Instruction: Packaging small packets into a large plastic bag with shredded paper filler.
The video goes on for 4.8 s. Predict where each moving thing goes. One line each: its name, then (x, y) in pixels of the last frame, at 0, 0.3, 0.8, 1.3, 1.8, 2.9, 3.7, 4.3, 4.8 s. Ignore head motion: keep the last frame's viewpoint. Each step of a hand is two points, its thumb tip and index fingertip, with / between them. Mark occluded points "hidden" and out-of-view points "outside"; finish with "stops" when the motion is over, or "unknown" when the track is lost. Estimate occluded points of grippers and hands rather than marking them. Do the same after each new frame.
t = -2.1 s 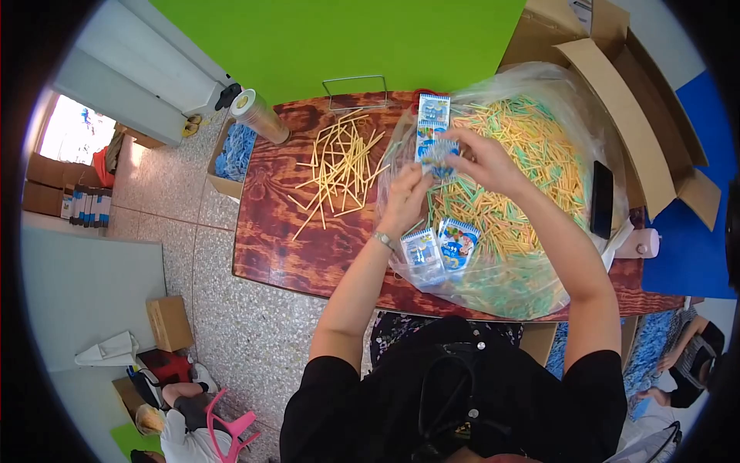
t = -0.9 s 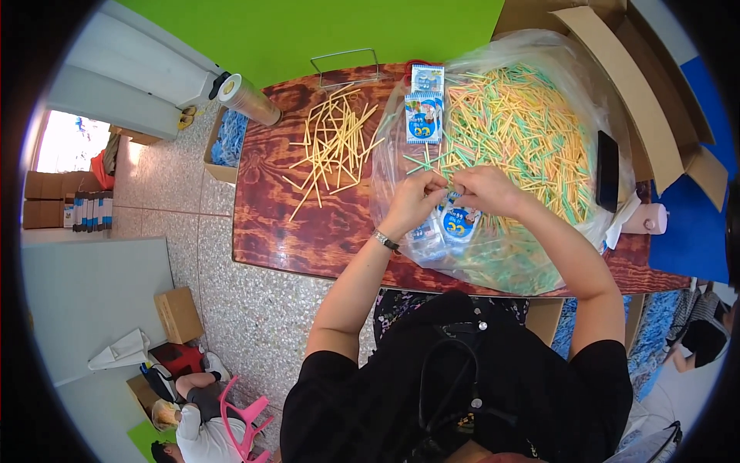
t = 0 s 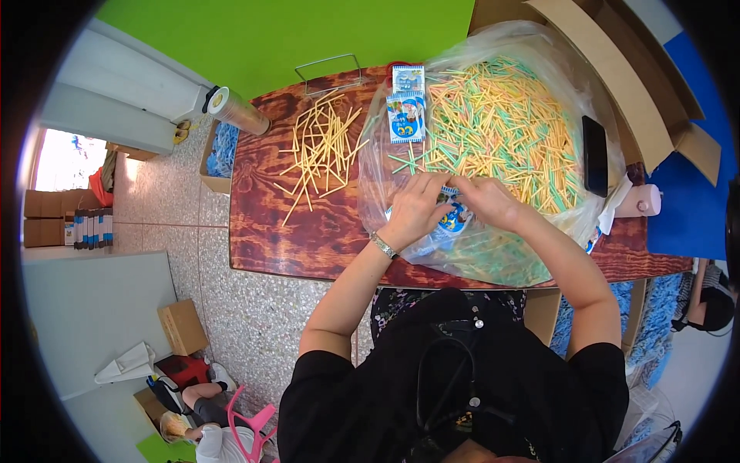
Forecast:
blue printed candy packet: (452, 212) (459, 204) (466, 182) (454, 167) (449, 179) (471, 174) (496, 197) (470, 198) (459, 196)
bunch of colored candy sticks: hidden hidden hidden hidden hidden (522, 120) (502, 161) (514, 147) (514, 142)
left hand: (449, 208)/(451, 176) (450, 216)/(447, 185) (458, 188)/(460, 187) (454, 184)/(436, 187) (443, 194)/(440, 190) (474, 189)/(455, 197) (495, 215)/(499, 200) (466, 216)/(465, 206) (458, 208)/(453, 203)
right hand: (466, 203)/(456, 186) (478, 194)/(459, 172) (468, 182)/(478, 178) (500, 91)/(498, 88) (487, 93)/(492, 84) (512, 117)/(503, 104) (508, 135)/(495, 133) (521, 151)/(521, 144) (519, 147)/(519, 144)

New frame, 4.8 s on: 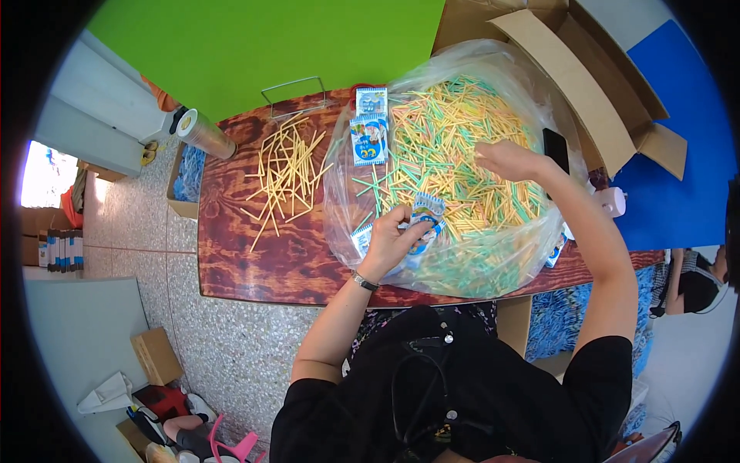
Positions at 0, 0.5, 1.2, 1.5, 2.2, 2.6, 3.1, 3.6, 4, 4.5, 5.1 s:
blue printed candy packet: (425, 214) (420, 199) (419, 188) (398, 176) (375, 138) stops
blue printed candy packet: (416, 230) (416, 230) (416, 230) (416, 230) (416, 230) (416, 230) (423, 219) (421, 214) stops
bunch of colored candy sticks: (478, 159) (448, 181) (426, 184) hidden hidden hidden hidden hidden hidden hidden hidden
left hand: (424, 226)/(419, 221) (418, 209)/(407, 203) (417, 199)/(405, 186) (405, 190)/(394, 172) (373, 165)/(372, 153) (394, 187)/(389, 173) (417, 223)/(414, 214) (424, 221)/(404, 225) (421, 223)/(395, 226) (417, 223)/(400, 225) (422, 223)/(404, 225)
right hand: (482, 163)/(483, 160) (462, 192)/(468, 181) (453, 189)/(443, 162) (418, 164)/(413, 157) (422, 197)/(427, 184) (433, 223)/(437, 211) (431, 217)/(434, 209) (428, 210)/(426, 202) (476, 127)/(470, 118) (473, 122)/(478, 110) (471, 124)/(473, 110)

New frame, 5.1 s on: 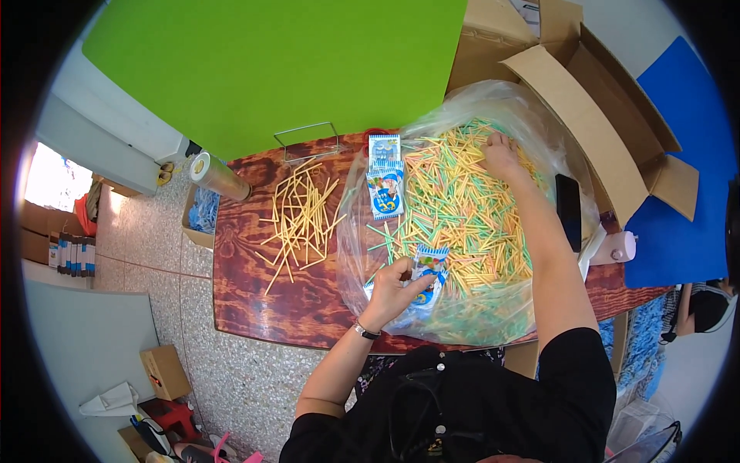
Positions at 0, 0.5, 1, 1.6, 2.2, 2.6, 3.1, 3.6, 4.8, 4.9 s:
blue printed candy packet: (429, 267) (436, 268) (440, 274) (440, 265) (439, 260) (431, 257) (432, 265) (431, 260) (441, 261) (427, 248)
bunch of colored candy sticks: hidden (494, 156) (498, 176) (501, 200) (499, 208) (464, 240) (462, 246) (446, 252) (447, 254) (431, 234)
left hand: (431, 278)/(414, 280) (439, 282)/(421, 282) (442, 287)/(421, 286) (443, 274)/(426, 273) (443, 270)/(425, 265) (437, 262)/(424, 249) (422, 262)/(422, 249) (425, 253)/(426, 234) (453, 255)/(442, 232) (435, 256)/(422, 228)
right hand: (482, 168)/(485, 153) (492, 159)/(487, 167) (506, 214)/(506, 213) (502, 211)/(499, 220) (495, 226)/(500, 230) (478, 251)/(489, 241) (480, 255)/(492, 245) (484, 244)/(485, 243) (471, 249)/(461, 242) (455, 237)/(450, 229)

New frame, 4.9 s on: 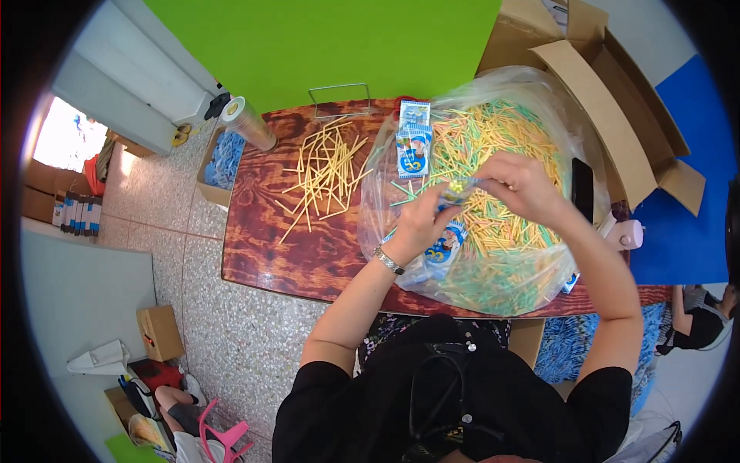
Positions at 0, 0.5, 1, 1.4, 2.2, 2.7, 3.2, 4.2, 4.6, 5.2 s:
blue printed candy packet: (454, 194) (413, 154) stops
blue printed candy packet: (444, 245) (444, 245) (444, 245) (447, 229) (451, 214) (451, 217) (458, 220) (482, 193) (465, 202) (457, 208)
bunch of colored candy sticks: hidden hidden hidden hidden hidden hidden hidden (504, 196) (504, 189) (482, 202)
left hand: (457, 212)/(448, 182) (414, 185)/(418, 176) (419, 184)/(421, 174) (447, 228)/(443, 218) (450, 228)/(432, 229) (447, 231)/(435, 229) (456, 233)/(441, 231) (482, 209)/(481, 196) (457, 217)/(453, 202) (448, 211)/(453, 197)
right hand: (480, 189)/(476, 181) (430, 151)/(427, 144) (454, 228)/(451, 219) (459, 219)/(453, 208) (500, 160)/(497, 151) (522, 161)/(516, 148) (514, 151)/(512, 146) (503, 207)/(496, 208) (503, 199)/(505, 200) (498, 212)/(506, 198)

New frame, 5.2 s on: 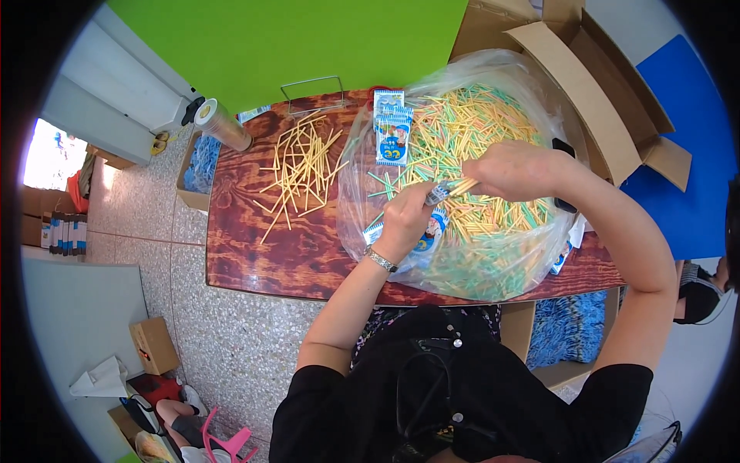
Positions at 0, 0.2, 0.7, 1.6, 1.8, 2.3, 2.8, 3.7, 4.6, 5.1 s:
blue printed candy packet: (436, 194) (441, 201) (442, 197) (436, 181) (425, 174) (390, 138) (391, 147) stops
blue printed candy packet: (430, 233) (430, 233) (430, 233) (430, 233) (430, 233) (430, 233) (430, 233) (432, 226) (435, 210) (434, 207)
bunch of colored candy sticks: (461, 186) (465, 187) (464, 185) (442, 174) hidden hidden hidden hidden hidden hidden
left hand: (428, 198)/(432, 184) (426, 199)/(435, 184) (420, 201)/(432, 187) (441, 196)/(432, 174) (429, 190)/(419, 166) (394, 176)/(396, 162) (392, 180)/(392, 166) (434, 225)/(427, 225) (433, 217)/(423, 215) (433, 215)/(421, 215)
right hand: (479, 195)/(486, 181) (482, 197)/(489, 182) (488, 193)/(498, 182) (468, 185)/(450, 156) (443, 174)/(445, 163) (403, 140)/(409, 132) (424, 211)/(424, 208) (449, 225)/(446, 215) (479, 156)/(488, 147) (477, 147)/(485, 145)

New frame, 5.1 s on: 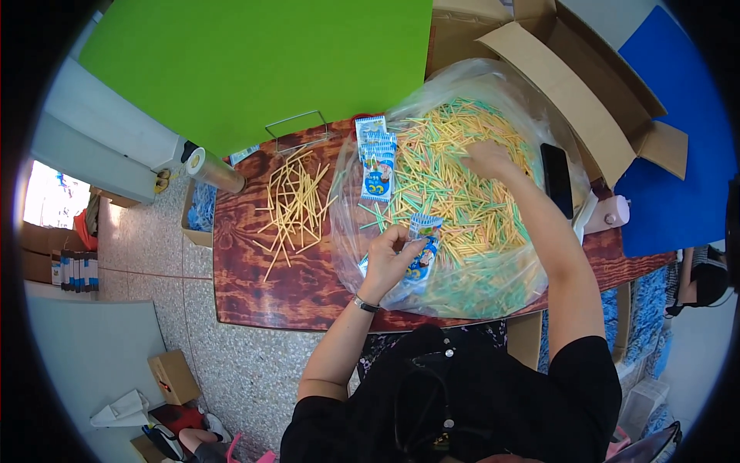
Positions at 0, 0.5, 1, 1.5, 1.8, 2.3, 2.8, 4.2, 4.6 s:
blue printed candy packet: (423, 234) (430, 218) (439, 201) (445, 198) (434, 223) (424, 225) (416, 228) (425, 228) (421, 222)
bunch of colored candy sticks: hidden (475, 186) (471, 211) (475, 203) (470, 199) (461, 193) (433, 216) (428, 215) hidden
left hand: (423, 242)/(412, 243) (435, 221)/(434, 213) (440, 199)/(448, 193) (444, 198)/(446, 193) (432, 230)/(423, 232) (426, 237)/(417, 225) (422, 234)/(412, 217) (409, 235)/(411, 208) (407, 234)/(408, 213)
right hand: (466, 163)/(474, 160) (469, 191)/(473, 202) (461, 194)/(463, 211) (470, 214)/(476, 209) (493, 204)/(499, 204) (480, 204)/(488, 195) (446, 224)/(455, 208) (454, 219)/(454, 213) (456, 220)/(456, 214)

